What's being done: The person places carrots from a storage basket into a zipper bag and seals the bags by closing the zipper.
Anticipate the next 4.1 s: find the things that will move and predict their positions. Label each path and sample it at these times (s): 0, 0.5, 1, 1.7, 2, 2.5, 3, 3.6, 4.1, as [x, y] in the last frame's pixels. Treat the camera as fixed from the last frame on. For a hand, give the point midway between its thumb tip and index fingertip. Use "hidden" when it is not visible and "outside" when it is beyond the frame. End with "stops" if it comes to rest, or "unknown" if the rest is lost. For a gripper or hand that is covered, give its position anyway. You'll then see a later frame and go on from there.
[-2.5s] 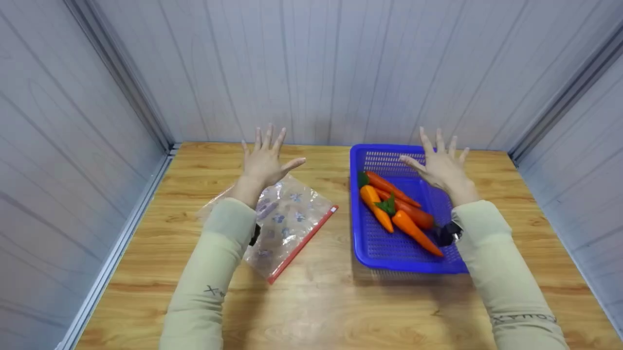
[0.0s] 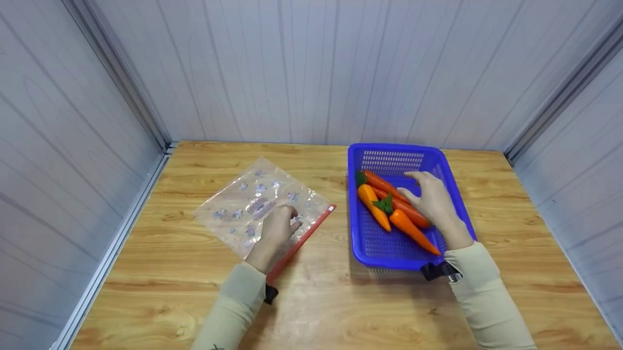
clear zipper bag with red seal: [264, 213] [264, 213] [265, 212] [264, 211] [269, 215] [277, 221] [296, 221] [307, 221] [306, 219]

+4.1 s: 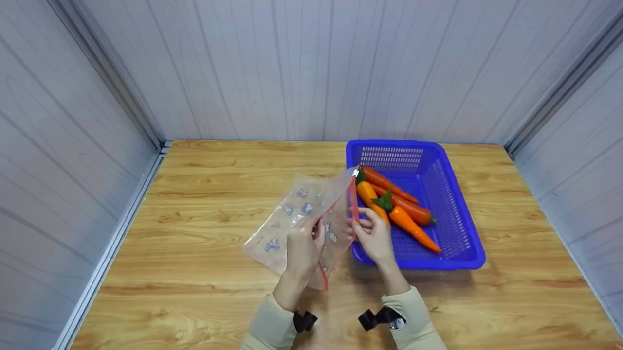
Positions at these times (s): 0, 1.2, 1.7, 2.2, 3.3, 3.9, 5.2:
clear zipper bag with red seal: [304, 220] [311, 228] [308, 233] stops
left hand: [320, 218] [304, 207] [310, 209] [313, 210] stops
right hand: [348, 215] [362, 217] [352, 217] [363, 214] [402, 215] [405, 219] [407, 223]

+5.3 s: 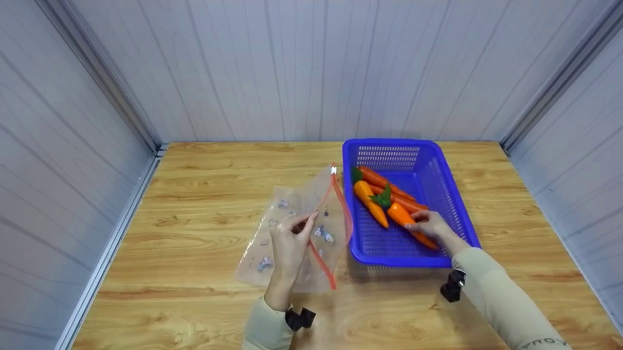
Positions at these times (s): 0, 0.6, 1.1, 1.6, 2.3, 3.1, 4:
bright orange carrot with green leaves: [408, 223] [406, 215] [404, 213] [398, 213] [375, 226] [367, 222] [347, 218]
right hand: [405, 220] [404, 212] [403, 209] [397, 212] [374, 223] [362, 219] [342, 214]

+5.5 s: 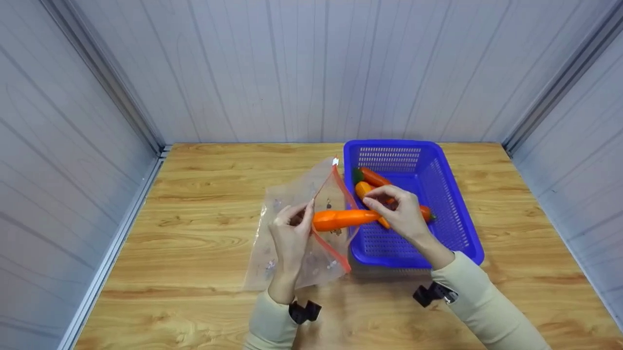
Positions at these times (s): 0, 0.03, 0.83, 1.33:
right hand: [363, 197] [364, 199] [353, 208] [367, 185]

